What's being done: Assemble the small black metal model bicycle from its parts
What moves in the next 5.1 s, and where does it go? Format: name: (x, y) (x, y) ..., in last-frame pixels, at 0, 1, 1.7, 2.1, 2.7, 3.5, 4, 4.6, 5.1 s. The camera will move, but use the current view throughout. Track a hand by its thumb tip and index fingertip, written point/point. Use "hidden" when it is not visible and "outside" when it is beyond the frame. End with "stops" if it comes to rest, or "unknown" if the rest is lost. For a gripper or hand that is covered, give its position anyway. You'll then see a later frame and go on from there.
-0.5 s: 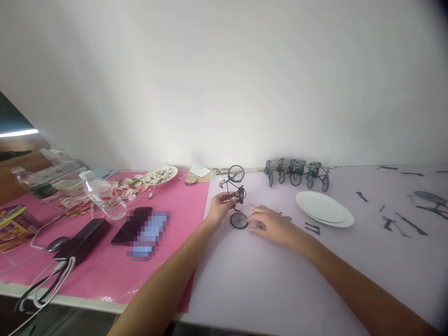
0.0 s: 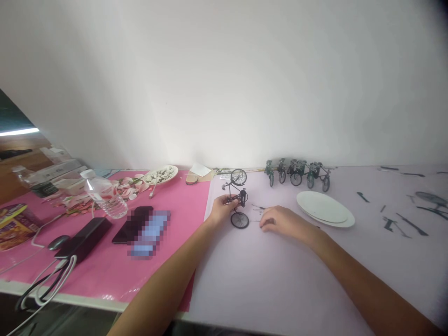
black spoked model wheel: (240, 220) (245, 226) (245, 226) (245, 226) (246, 226) (245, 227) stops
right hand: (262, 228)/(262, 231) (251, 217)/(251, 221) (246, 222)/(248, 227) (246, 222)/(247, 226) (245, 222)/(246, 226) (245, 225)/(243, 226) (247, 222)/(243, 224) (245, 227)/(246, 220) (250, 228)/(245, 220)

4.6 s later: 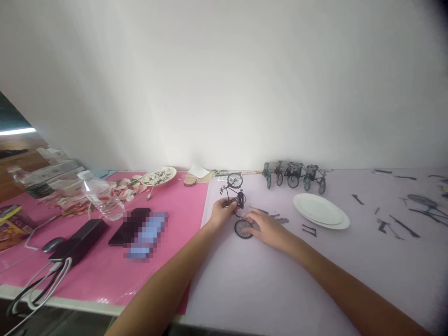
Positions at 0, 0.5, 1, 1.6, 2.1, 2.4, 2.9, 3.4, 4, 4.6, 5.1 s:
black spoked model wheel: (244, 229) (245, 231) (243, 230) (248, 216) (251, 215) (252, 215) (255, 210) stops
right hand: (243, 229)/(243, 222) (247, 230)/(242, 222) (245, 232)/(241, 229) (248, 216)/(245, 213) (251, 216)/(252, 208) (252, 215)/(253, 210) (253, 212)/(249, 207) (260, 212)/(253, 214) (253, 212)/(248, 208) (255, 212)/(251, 210) (254, 211)/(252, 211)

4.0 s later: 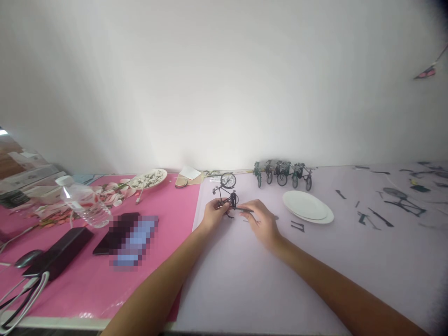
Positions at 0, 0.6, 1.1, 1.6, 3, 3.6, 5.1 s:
black model bicycle frame with front wheel: (227, 193) (228, 194) (228, 194) (228, 194) (233, 193) (236, 196) (239, 195)
right hand: (244, 211)/(239, 207) (246, 211)/(242, 209) (244, 210)/(242, 210) (244, 208)/(242, 205) (247, 200)/(247, 204) (247, 201)/(245, 206) (249, 201)/(252, 195)

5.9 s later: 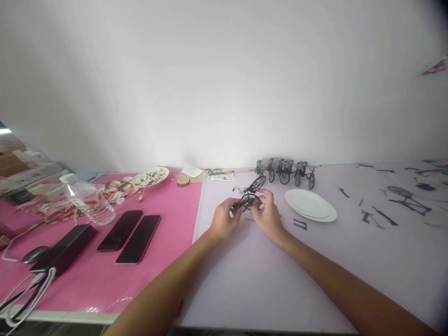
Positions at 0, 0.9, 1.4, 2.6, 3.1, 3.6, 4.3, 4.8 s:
black model bicycle frame with front wheel: (248, 195) (245, 194) (245, 193) (242, 191) (241, 191) (242, 193) (236, 192) (235, 192)
left hand: (244, 207)/(245, 202) (242, 205)/(242, 200) (242, 204)/(242, 200) (240, 202)/(238, 196) (239, 201)/(237, 195) (239, 201)/(236, 196) stops
right hand: (254, 203)/(257, 192) (254, 201)/(257, 194) (253, 202)/(255, 195) (252, 199)/(250, 199) (250, 200)/(249, 201) (251, 200)/(251, 202) (251, 199)/(249, 197) (248, 201)/(249, 205)

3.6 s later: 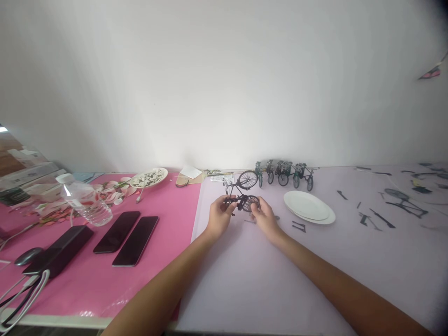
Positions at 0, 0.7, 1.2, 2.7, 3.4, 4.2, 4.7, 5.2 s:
black model bicycle frame with front wheel: (241, 194) (235, 193) (234, 193) (235, 193) (237, 191) (227, 190) (221, 189) (222, 189)
black spoked model wheel: (251, 203) (250, 203) (246, 205) (244, 207) (244, 207) (238, 203) (231, 201) (231, 201)
left hand: (238, 202)/(235, 197) (242, 206)/(234, 198) (240, 204)/(235, 200) (241, 204)/(234, 199) (242, 206)/(235, 199) (235, 198)/(234, 199) (229, 197)/(226, 197) (229, 197)/(227, 197)
right hand: (250, 201)/(250, 204) (250, 201)/(248, 199) (247, 202)/(248, 206) (245, 204)/(249, 209) (245, 205)/(251, 212) (253, 201)/(252, 202) (253, 224)/(256, 225) (256, 211)/(252, 212)

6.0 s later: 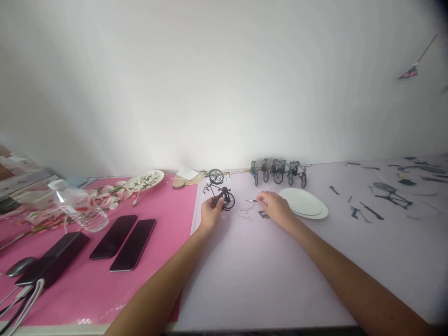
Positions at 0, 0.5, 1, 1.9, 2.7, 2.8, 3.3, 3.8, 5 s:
black model bicycle frame with front wheel: (218, 189) (218, 189) (219, 190) (221, 191) (226, 193) (227, 193) (225, 193) (224, 191) (227, 193)
black spoked model wheel: (227, 202) (228, 201) (228, 202) (231, 204) (234, 207) stops
small thin metal pin: (252, 201) (252, 202) (251, 200) (245, 204) (236, 207) (236, 208) (237, 209) (233, 214) (237, 207)
left hand: (225, 197)/(223, 197) (226, 197)/(224, 198) (227, 198)/(225, 199) (230, 199)/(227, 199) (233, 202)/(231, 204) (234, 202)/(232, 204) (233, 201)/(230, 202) (232, 201)/(230, 201) (235, 203)/(233, 202)
right hand: (262, 201)/(258, 201) (256, 204)/(255, 207) (257, 204)/(257, 209) (247, 206)/(244, 200) (241, 207)/(235, 208) (240, 209)/(234, 208) (240, 209)/(238, 210) (236, 215)/(234, 216) (238, 208)/(240, 209)

